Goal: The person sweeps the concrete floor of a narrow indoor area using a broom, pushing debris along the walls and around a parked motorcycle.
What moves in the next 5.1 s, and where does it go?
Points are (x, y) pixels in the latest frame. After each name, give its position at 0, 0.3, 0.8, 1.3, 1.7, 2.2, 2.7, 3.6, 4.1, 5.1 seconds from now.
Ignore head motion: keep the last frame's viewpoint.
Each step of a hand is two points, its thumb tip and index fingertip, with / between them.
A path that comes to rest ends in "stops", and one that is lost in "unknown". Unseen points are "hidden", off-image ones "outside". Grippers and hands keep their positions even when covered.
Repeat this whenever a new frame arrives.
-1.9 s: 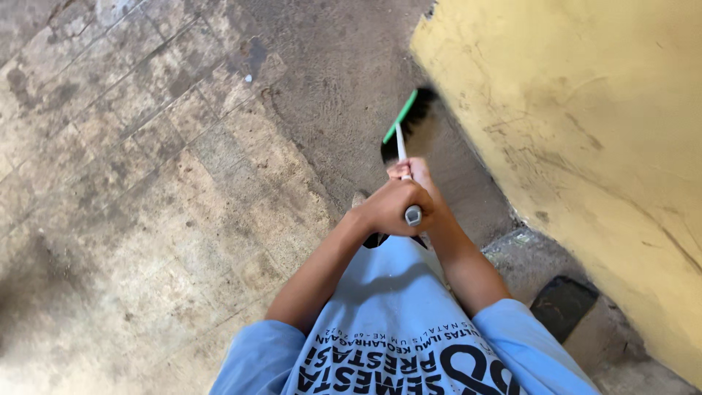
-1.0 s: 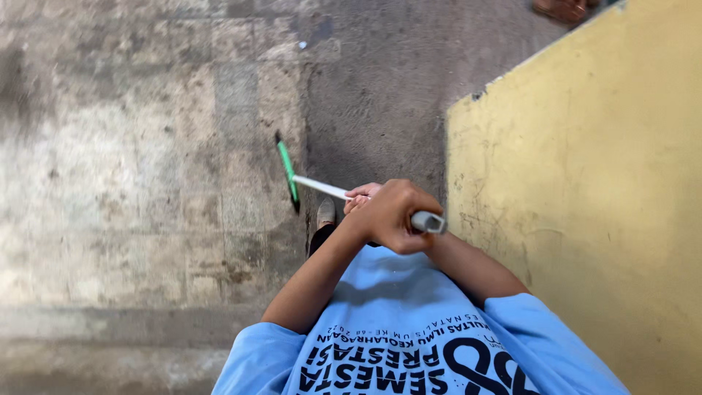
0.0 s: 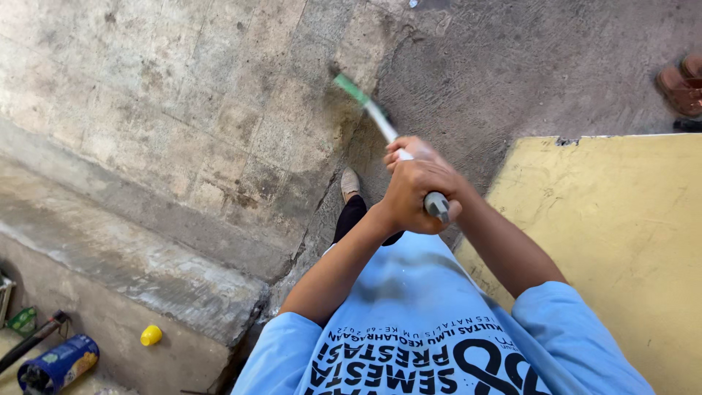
green broom with white handle: (380, 120) (336, 152) (387, 56) (478, 159) (447, 71) (540, 72) (480, 13) (662, 43) outside outside
left hand: (451, 204)/(439, 201) (436, 171)/(432, 165) (389, 136)/(375, 131) (444, 163)/(432, 157) (463, 132)/(454, 129) (539, 109)/(523, 109) (514, 45)/(501, 48) (684, 26)/(656, 38) outside outside
right hand: (391, 146)/(393, 150) (362, 148)/(372, 152) (378, 90)/(380, 96) (444, 156)/(444, 160) (424, 102)/(426, 107) (483, 96)/(487, 106) (447, 51)/(457, 63) (581, 75)/(584, 82) outside (687, 104)/(684, 111)

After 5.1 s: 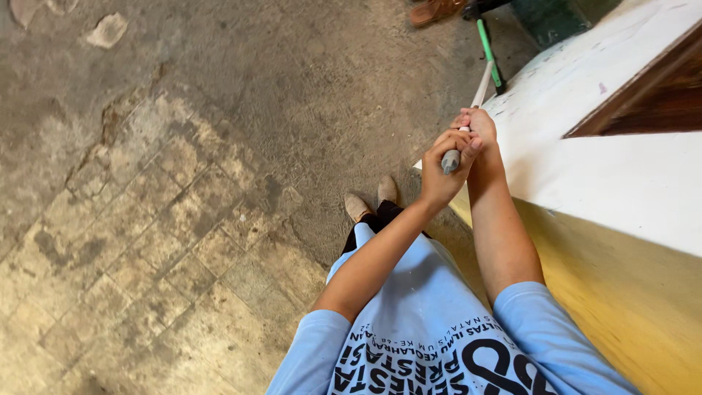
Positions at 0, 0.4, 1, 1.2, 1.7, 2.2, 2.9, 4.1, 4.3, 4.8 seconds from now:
green broom with white handle: (482, 88) (507, 49) (460, 66) (426, 76) (481, 72) (381, 87) (385, 101) (265, 126) (233, 114) outside
left hand: (478, 142)/(466, 154) (489, 79)/(487, 97) (477, 80)/(463, 104) (490, 75)/(471, 106) (475, 111)/(462, 127) (430, 104)/(423, 121) (384, 146)/(382, 156) (309, 128)/(308, 139) (311, 85)/(309, 100) (324, 18)/(324, 30)
right hand: (462, 107)/(468, 114) (474, 79)/(480, 83) (449, 91)/(444, 97) (443, 98)/(431, 105) (454, 101)/(456, 105) (390, 112)/(385, 120) (376, 139)/(382, 145) (294, 146)/(302, 147) (271, 130)/(283, 130) (341, 42)/(348, 45)

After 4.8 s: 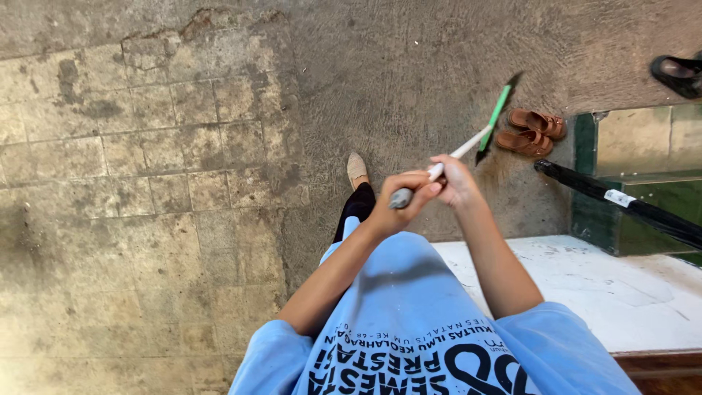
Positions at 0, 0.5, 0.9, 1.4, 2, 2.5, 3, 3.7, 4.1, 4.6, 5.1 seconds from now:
green broom with white handle: (469, 144) (293, 86) (332, 40) (452, 8) outside outside outside outside outside outside outside
left hand: (435, 188)/(428, 192) (360, 120)/(346, 133) (368, 83)/(346, 98) (452, 24)/(443, 34) outside outside outside outside outside outside outside
right hand: (431, 154)/(433, 161) (311, 123)/(321, 127) (334, 82)/(343, 97) (423, 63)/(431, 65) outside outside outside outside outside outside outside

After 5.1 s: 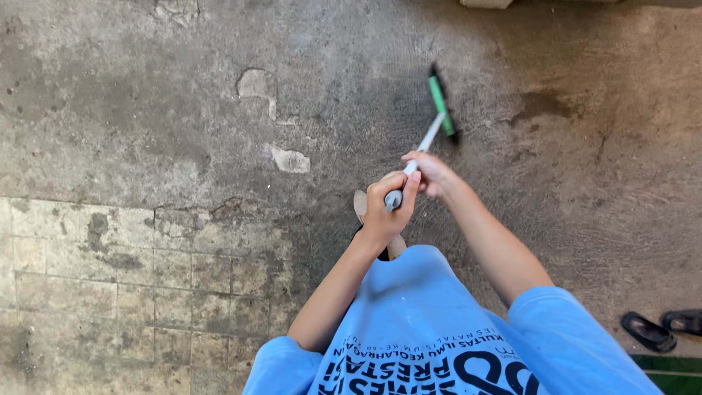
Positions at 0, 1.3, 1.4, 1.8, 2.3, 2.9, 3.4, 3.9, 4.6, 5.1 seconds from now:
green broom with white handle: (430, 134) outside outside outside outside outside outside outside (203, 5) outside
left hand: (417, 176)/(411, 192) outside outside outside outside outside outside outside outside outside
right hand: (404, 156)/(406, 166) (413, 4)/(417, 7) outside/(420, 3) outside/(404, 3) outside outside (360, 27)/(365, 27) outside (249, 36)/(259, 33) outside

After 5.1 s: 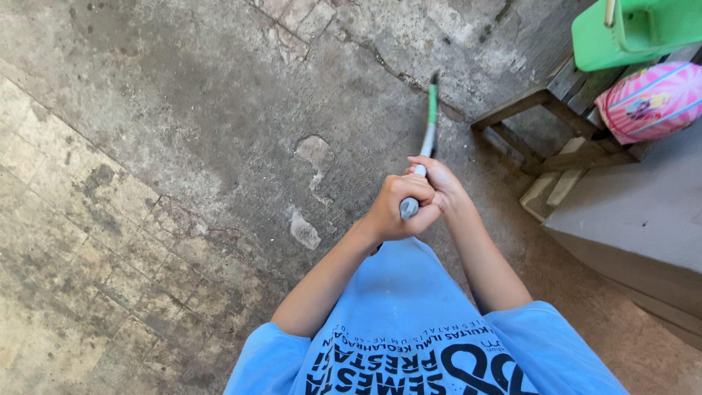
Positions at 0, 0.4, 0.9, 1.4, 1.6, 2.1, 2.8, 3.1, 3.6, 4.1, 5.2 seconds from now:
green broom with white handle: (428, 142) (392, 100) (409, 39) (496, 11) outside outside outside outside outside outside outside
left hand: (433, 206)/(423, 210) (435, 141)/(429, 146) (503, 83)/(483, 86) (503, 39)/(496, 41) (486, 16)/(478, 20) outside outside outside outside outside outside
right hand: (408, 157)/(415, 167) (386, 131)/(395, 137) (410, 81)/(421, 90) (463, 58)/(469, 62) (421, 33)/(429, 37) outside outside outside outside outside outside

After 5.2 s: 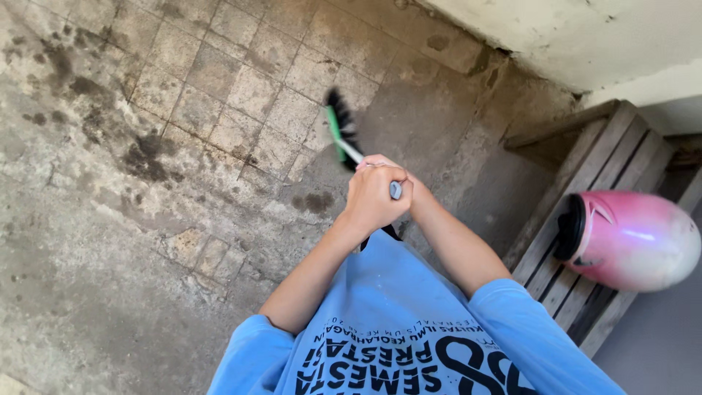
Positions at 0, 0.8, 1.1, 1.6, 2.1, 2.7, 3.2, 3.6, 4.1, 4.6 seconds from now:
green broom with white handle: (350, 151) (480, 66) (406, 55) (311, 74) (269, 78) (324, 31) outside outside outside outside
left hand: (408, 183)/(402, 187) (437, 96)/(433, 103) (429, 95)/(425, 98) (375, 108)/(363, 117) (303, 99)/(294, 111) (321, 66)/(310, 62) outside outside outside outside
right hand: (372, 165)/(366, 167) (432, 93)/(435, 100) (393, 97)/(398, 97) (341, 115)/(333, 111) (295, 110)/(294, 111) (347, 81)/(342, 78) (385, 38)/(390, 39) outside (356, 10)/(360, 11) outside

